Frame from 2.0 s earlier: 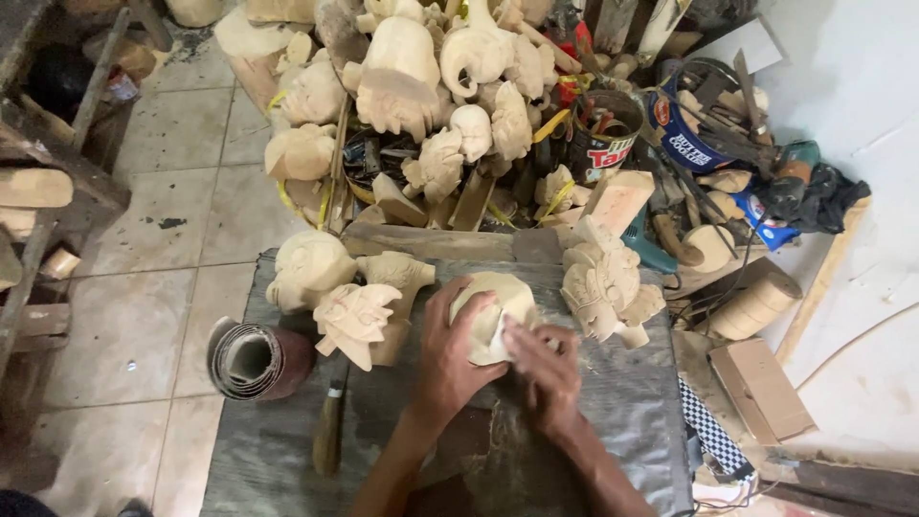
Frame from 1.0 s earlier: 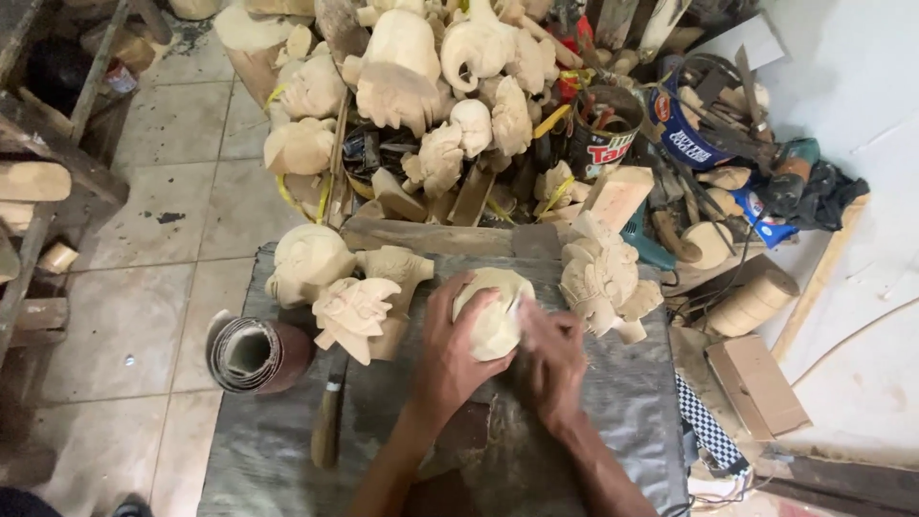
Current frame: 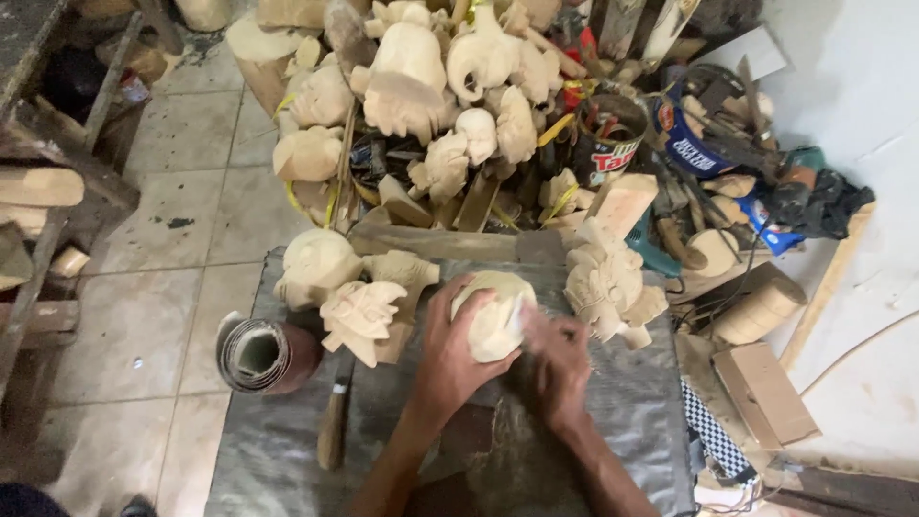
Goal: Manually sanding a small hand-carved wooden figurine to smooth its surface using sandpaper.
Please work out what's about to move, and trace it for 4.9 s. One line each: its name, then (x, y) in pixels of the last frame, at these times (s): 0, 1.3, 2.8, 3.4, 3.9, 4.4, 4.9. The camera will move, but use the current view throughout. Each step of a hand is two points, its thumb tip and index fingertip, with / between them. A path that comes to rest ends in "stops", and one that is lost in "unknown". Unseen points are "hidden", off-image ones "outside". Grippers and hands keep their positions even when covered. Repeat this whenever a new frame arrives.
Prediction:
rounded pale wooden figurine: (494, 314) (490, 308) (504, 313) (512, 310) (517, 305) (519, 301) (514, 312)
small folded sandpaper piece: (518, 314) (501, 328) (536, 295) (532, 293) (520, 314) (499, 318) (506, 313)
left hand: (511, 356)/(493, 299) (508, 352)/(480, 287) (522, 350)/(511, 277) stops
right hand: (526, 348)/(523, 323) (507, 349)/(516, 326) (557, 319)/(543, 295) (544, 329)/(537, 311) (518, 333)/(514, 322) (516, 336)/(508, 330) (517, 336)/(515, 322)

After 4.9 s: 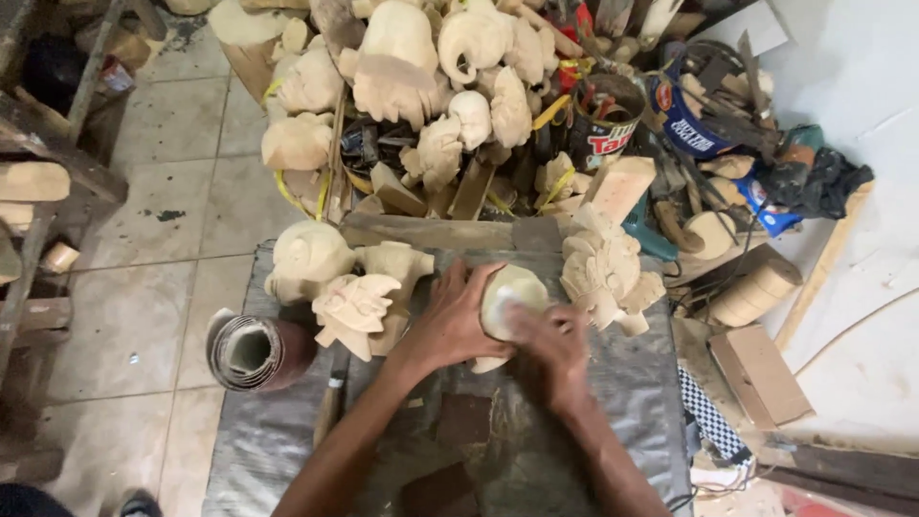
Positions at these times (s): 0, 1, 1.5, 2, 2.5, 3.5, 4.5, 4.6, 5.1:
small folded sandpaper piece: (505, 306) (504, 291) (503, 288) (507, 296) (498, 310) (504, 285) (501, 301) stops
left hand: (521, 358)/(505, 265) (513, 342)/(483, 256) stops
right hand: (517, 329)/(515, 316) (509, 327)/(498, 305) (521, 316)/(503, 302) (531, 327)/(517, 301) (510, 328)/(498, 308) (510, 317)/(494, 301) (538, 347)/(513, 297) (511, 334)/(507, 310) (518, 320)/(506, 308)

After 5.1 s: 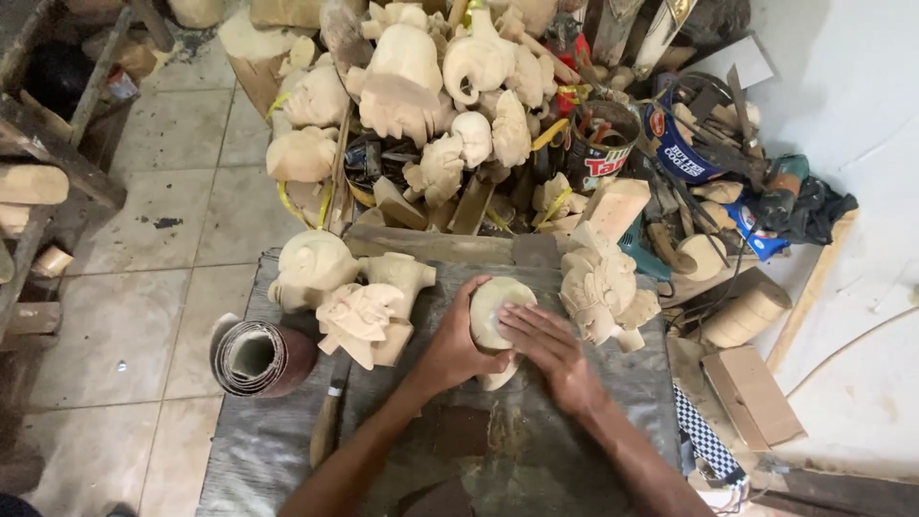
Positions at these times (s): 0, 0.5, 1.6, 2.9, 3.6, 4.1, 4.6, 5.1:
small folded sandpaper piece: (504, 314) (507, 310) (499, 319) (510, 315) (531, 287) (529, 285) (519, 299) (522, 289)
right hand: (517, 333)/(506, 320) (518, 353)/(498, 338) (526, 321)/(522, 300) (528, 337)/(516, 319) (539, 310)/(529, 292) (502, 355)/(497, 339) (522, 331)/(511, 315) (528, 325)/(523, 307)

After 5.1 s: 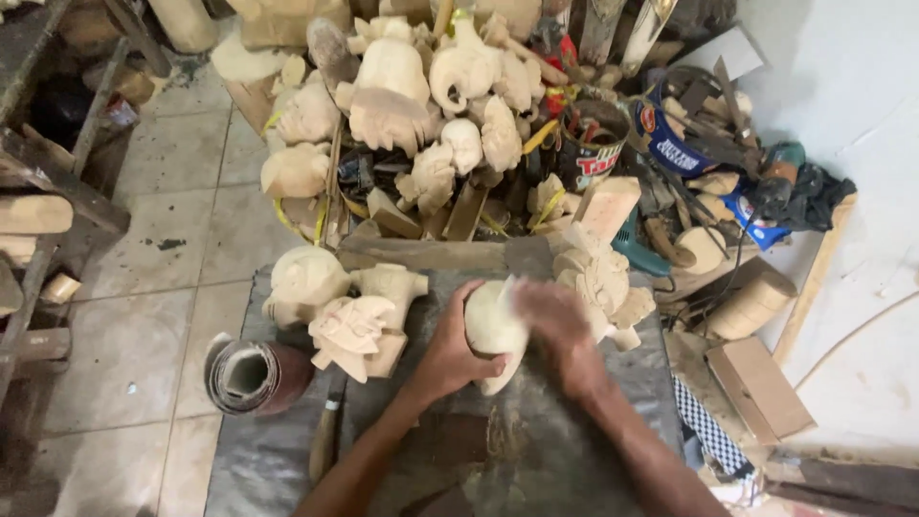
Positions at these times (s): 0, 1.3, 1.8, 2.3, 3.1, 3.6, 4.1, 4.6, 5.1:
small folded sandpaper piece: (510, 294) (519, 283) (522, 287) (509, 295) (492, 303) (488, 318) (485, 319) (521, 290) (530, 300)
right hand: (518, 330)/(512, 312) (497, 346)/(492, 327) (530, 315)/(519, 300) (531, 315)/(518, 300) (507, 335)/(493, 317) (508, 343)/(488, 328) (507, 341)/(486, 327) (538, 312)/(523, 299) (560, 316)/(544, 302)

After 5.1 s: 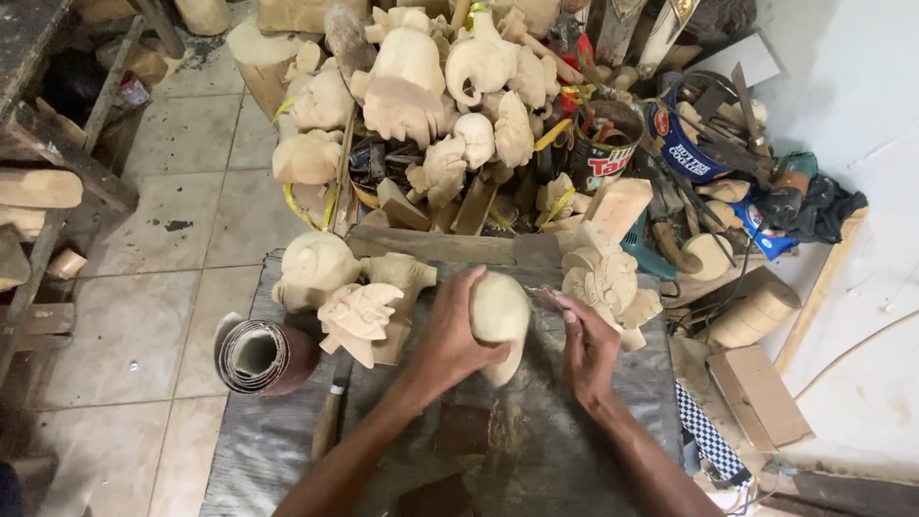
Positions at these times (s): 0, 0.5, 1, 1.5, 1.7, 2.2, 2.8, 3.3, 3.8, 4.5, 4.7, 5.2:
small folded sandpaper piece: (538, 294) (535, 295) (507, 299) (515, 291) (498, 311) (506, 302) (519, 286) (510, 291) (524, 281) (508, 293) (497, 306) (495, 307)
left hand: (512, 349)/(481, 265) (483, 369)/(473, 270) (510, 341)/(481, 266) stops
right hand: (568, 311)/(553, 297) (556, 310)/(547, 299) (510, 331)/(502, 317) (524, 335)/(501, 308) (512, 334)/(496, 317) (512, 331)/(499, 315) (518, 325)/(503, 309) (515, 327)/(502, 310) (522, 312)/(509, 292) (511, 328)/(500, 311) (493, 340)/(486, 324) (506, 325)/(499, 311)

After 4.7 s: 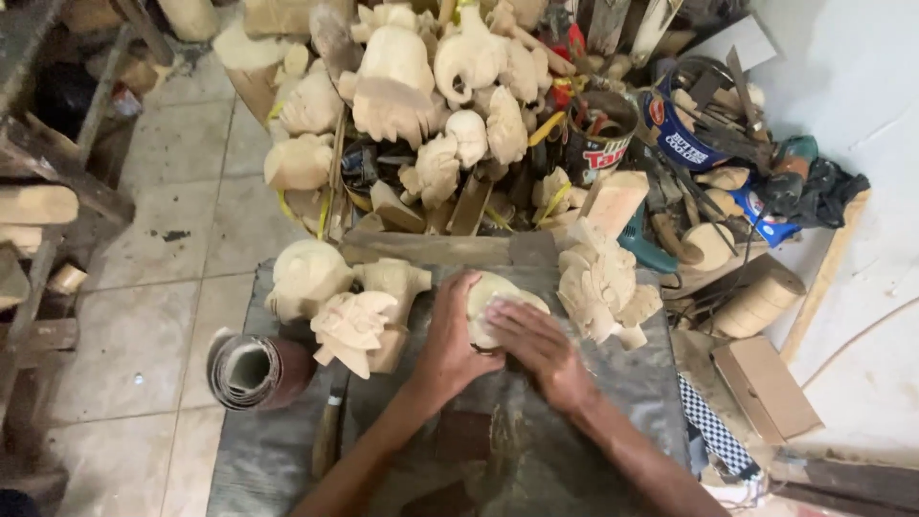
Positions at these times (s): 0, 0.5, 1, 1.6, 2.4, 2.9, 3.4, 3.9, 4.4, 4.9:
small folded sandpaper piece: (492, 312) (493, 310) (494, 306) (513, 288) (515, 280) (500, 298) (512, 288) (511, 295) (492, 316) (515, 290)
left hand: (501, 350)/(477, 272) (503, 349)/(480, 270) (501, 346)/(479, 270) (503, 349)/(478, 273) (507, 344)/(479, 269) (508, 345)/(479, 274) (509, 354)/(474, 275) (477, 318)/(480, 277) (511, 351)/(478, 275) (512, 349)/(478, 277)
right hand: (490, 346)/(482, 331) (505, 328)/(497, 314) (507, 326)/(493, 306) (515, 310)/(506, 298) (490, 361)/(475, 348) (552, 359)/(499, 314) (517, 322)/(503, 317) (537, 315)/(506, 296) (503, 340)/(490, 319) (515, 327)/(505, 305)

